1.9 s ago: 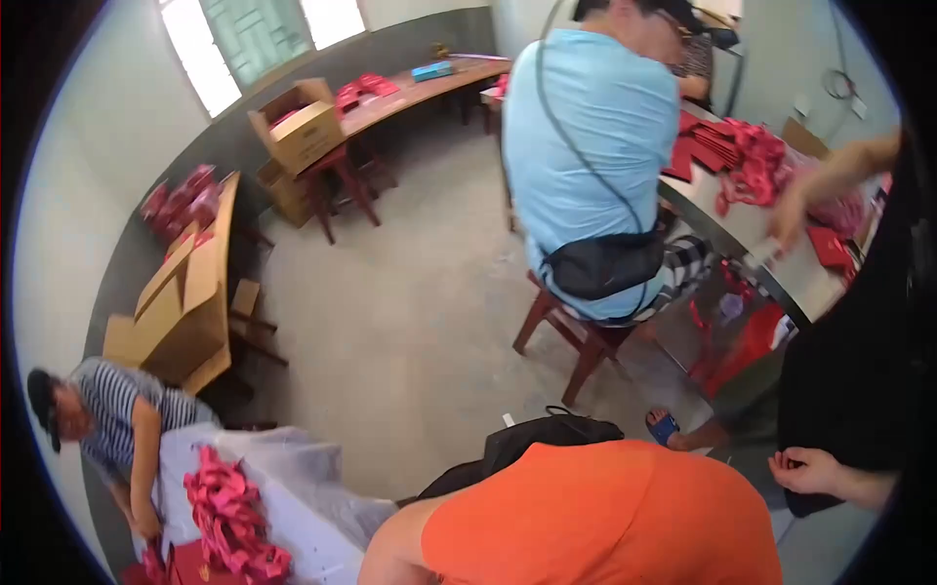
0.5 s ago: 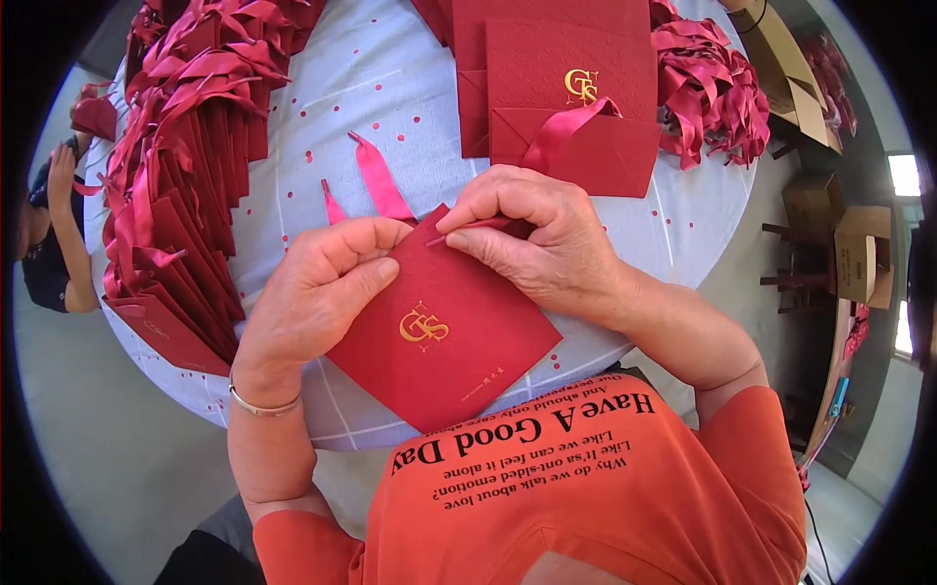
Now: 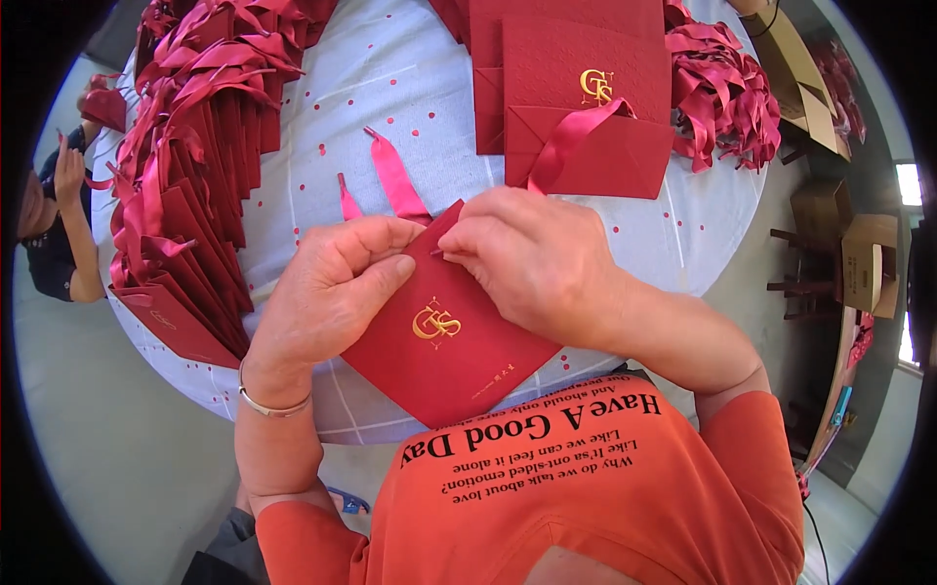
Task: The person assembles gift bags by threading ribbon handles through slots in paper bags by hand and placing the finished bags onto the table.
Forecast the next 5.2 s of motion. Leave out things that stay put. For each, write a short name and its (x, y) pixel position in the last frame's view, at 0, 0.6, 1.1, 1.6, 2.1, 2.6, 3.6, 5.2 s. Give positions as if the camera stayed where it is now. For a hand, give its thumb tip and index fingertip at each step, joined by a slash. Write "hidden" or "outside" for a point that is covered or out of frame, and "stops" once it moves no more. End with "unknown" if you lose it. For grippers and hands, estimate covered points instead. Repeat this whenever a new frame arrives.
red paper gift bag with gold logo and ribbon handles: (447, 322) (435, 317) (461, 328) (498, 357) (491, 344) (491, 339) (485, 314) (481, 299)
pink satin ribbon handle: (564, 143) (553, 149) (498, 247) (557, 258) (552, 257) (553, 256) (514, 221) (493, 222)
left hand: (407, 259)/(427, 236) (407, 255)/(424, 242) (452, 252)/(430, 245) (475, 290)/(458, 278) (480, 289)/(460, 272) (480, 271)/(454, 263) (483, 245)/(463, 223) (459, 219)/(462, 187)
right hand: (465, 257)/(462, 241) (445, 252)/(442, 236) (465, 210)/(456, 203) (479, 266)/(497, 239) (461, 240)/(484, 232) (469, 252)/(530, 227) (408, 90)/(428, 86) (506, 245)/(518, 227)

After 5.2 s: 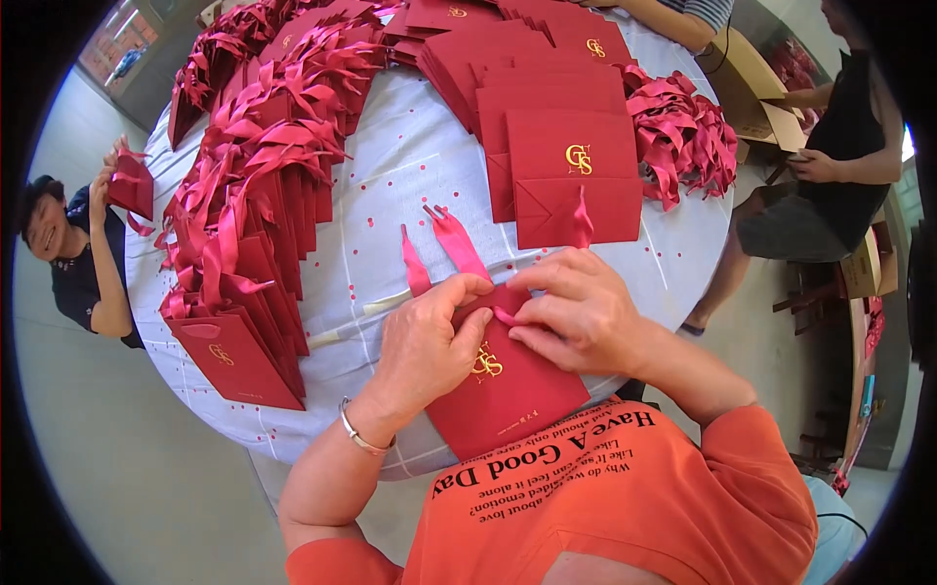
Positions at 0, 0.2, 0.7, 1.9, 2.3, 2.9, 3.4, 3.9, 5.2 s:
red paper gift bag with gold logo and ribbon handles: (505, 373) (501, 373) (500, 374) (493, 374) (498, 362) (507, 352) (519, 338) (490, 358) (491, 359)
pink satin ribbon handle: (509, 314) (506, 317) (507, 319) (347, 309) (449, 286) (450, 246) (515, 238) (484, 281) (459, 306)
left hand: (483, 313)/(483, 288) (486, 312)/(482, 288) (486, 313)/(482, 290) (484, 303)/(474, 245) (494, 305)/(499, 297) (504, 288)/(497, 286) (503, 279)/(503, 272) (468, 289)/(460, 258) (422, 332)/(432, 330)
right hand: (521, 330)/(529, 317) (515, 337)/(525, 327) (520, 334)/(531, 332) (392, 343)/(385, 330) (428, 244)/(426, 255) (405, 172)/(393, 88) (502, 101)/(465, 98) (483, 263)/(471, 254) (478, 307)/(447, 289)

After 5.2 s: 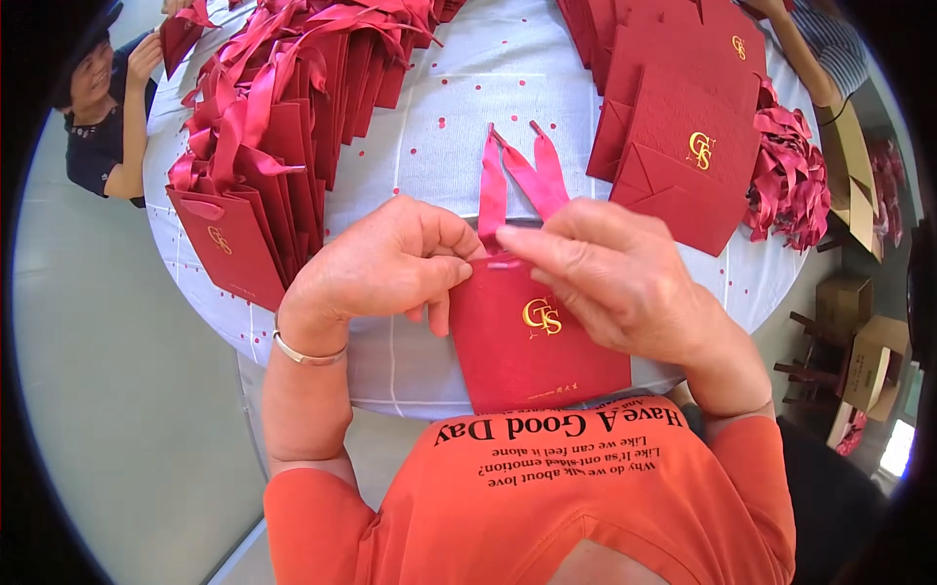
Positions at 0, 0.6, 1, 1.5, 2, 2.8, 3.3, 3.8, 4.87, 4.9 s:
red paper gift bag with gold logo and ribbon handles: (539, 331) (537, 331) (542, 331) (539, 336) (540, 338) (550, 346) (560, 341) (561, 342) (556, 339) (555, 338)
pink satin ribbon handle: (527, 260) (564, 273) (572, 275) (541, 281) (529, 194) (556, 309) (572, 303) (565, 308) (532, 350) (530, 351)
left hand: (466, 270)/(477, 270) (480, 275)/(479, 280) (489, 269)/(485, 284) (490, 269)/(492, 284) (474, 269)/(493, 283) (471, 272)/(496, 280) (496, 304)/(495, 286) (483, 316)/(485, 299) (481, 302)/(482, 299) (480, 303)/(481, 300)
right hand: (546, 268)/(522, 236) (541, 282)/(539, 269) (538, 284)/(543, 272) (522, 294)/(521, 286) (510, 289)/(514, 279) (528, 258)/(528, 241) (535, 256)/(532, 246) (618, 354)/(623, 316) (601, 311)/(580, 294) (595, 308)/(579, 291)

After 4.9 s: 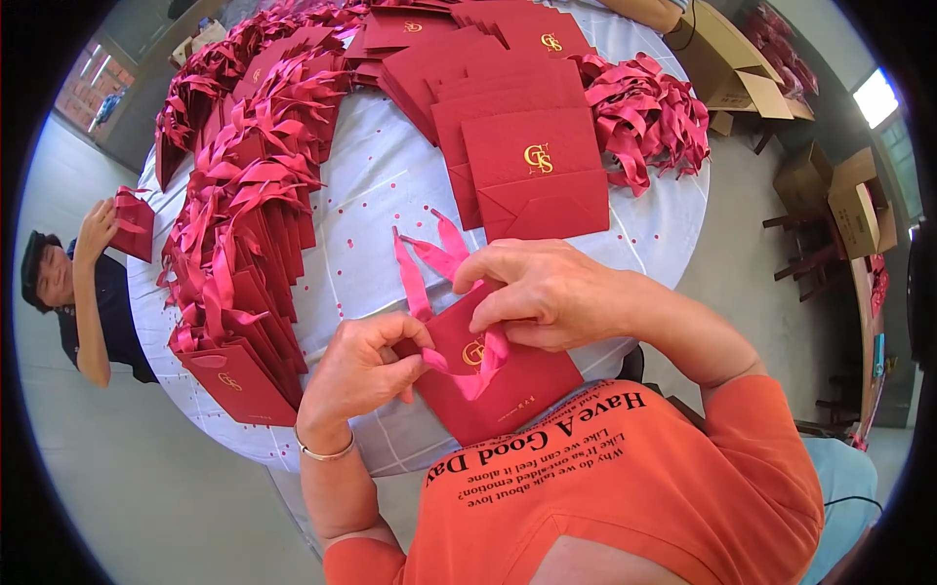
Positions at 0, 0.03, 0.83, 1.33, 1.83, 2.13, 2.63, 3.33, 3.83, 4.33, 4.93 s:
pink satin ribbon handle: (476, 377) (475, 379) (455, 311) (460, 315) (480, 340) (498, 338) (505, 349) (498, 350) (482, 337) (487, 335) (475, 331)
left hand: (427, 359)/(425, 356) (427, 360)/(425, 357) (411, 358)/(418, 353) (407, 343)/(409, 353) (423, 358)/(425, 353) (430, 353)/(423, 351) (432, 356)/(419, 354) (428, 354)/(415, 331) (431, 352)/(430, 345) stops
right hand: (515, 324)/(484, 320) (509, 324)/(482, 319) (505, 313)/(477, 295) (501, 289)/(496, 269) (429, 297)/(420, 291) (428, 322)/(420, 312) (435, 335)/(425, 325) (426, 325)/(411, 308) (406, 276)/(408, 258) (443, 287)/(449, 281) (379, 244)/(404, 231)

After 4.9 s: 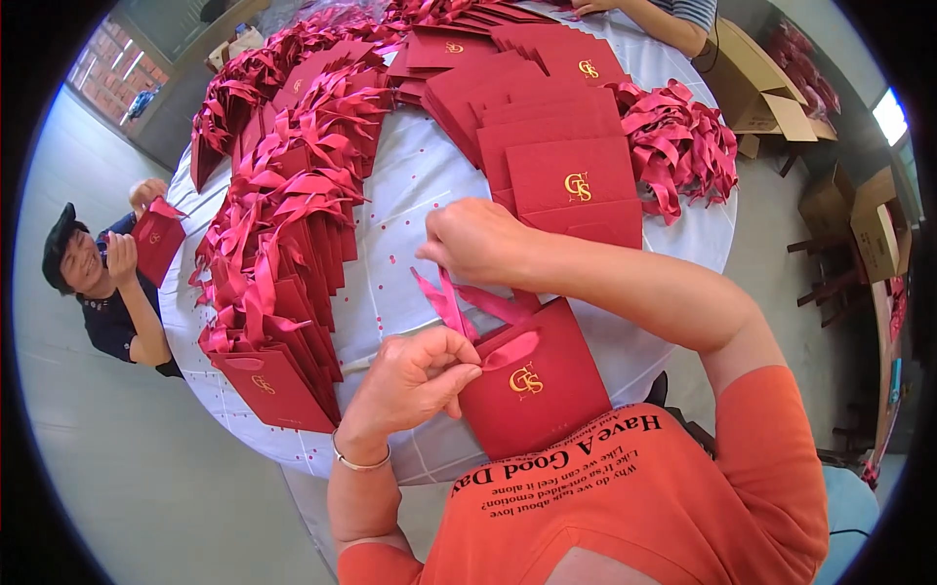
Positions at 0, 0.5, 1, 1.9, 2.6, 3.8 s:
red paper gift bag with gold logo and ribbon handles: (530, 380) (523, 377) (499, 382) (498, 391) (495, 398) (497, 402)
pink satin ribbon handle: (509, 350) (496, 341) (473, 336) (473, 348) (477, 354) (475, 357)
flat red paper bag without handles: (575, 196) (609, 206) (602, 223) stops
left hand: (470, 368)/(466, 368) (460, 361)/(454, 351) (421, 347)/(421, 338) (436, 330)/(417, 350) (392, 283)/(408, 283) (395, 273)/(395, 262)
right hand: (421, 261)/(445, 249) (480, 264)/(482, 255) (533, 308)/(533, 293) (508, 316)/(512, 320) (515, 321)/(514, 321) (518, 326)/(520, 326)

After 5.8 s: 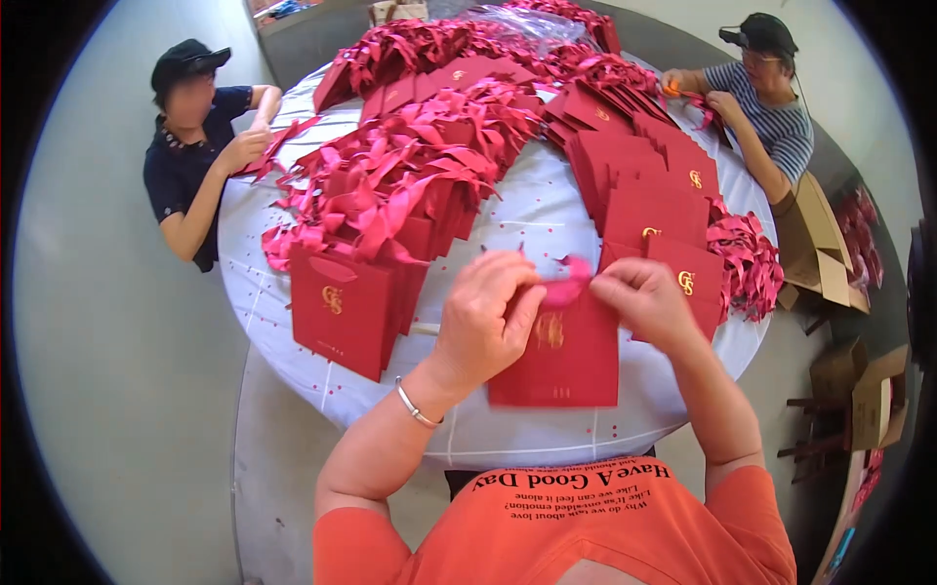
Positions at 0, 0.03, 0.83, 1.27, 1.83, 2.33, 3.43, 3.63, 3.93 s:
red paper gift bag with gold logo and ribbon handles: (553, 344) (554, 325) (556, 144) (563, 116) (573, 106) (575, 98) (528, 125) stops
pink satin ribbon handle: (559, 290) (558, 271) (561, 108) (576, 83) (589, 82) (591, 73) (529, 96) (522, 95) (522, 90)
left hand: (533, 291)/(526, 285) (525, 279)/(520, 271) (526, 292)/(525, 280) (508, 299)/(505, 281) (520, 165)/(528, 144) (509, 157)/(507, 145) (522, 185)/(516, 164) (514, 185)/(504, 167) (511, 180)/(502, 162)
right hand: (590, 280)/(593, 298) (597, 260)/(600, 279) (586, 110)/(587, 116) (575, 104)/(579, 95) (585, 99)/(590, 92) (589, 93)/(594, 82) (533, 111)/(537, 97) (524, 117)/(531, 97) (554, 97)/(568, 86)

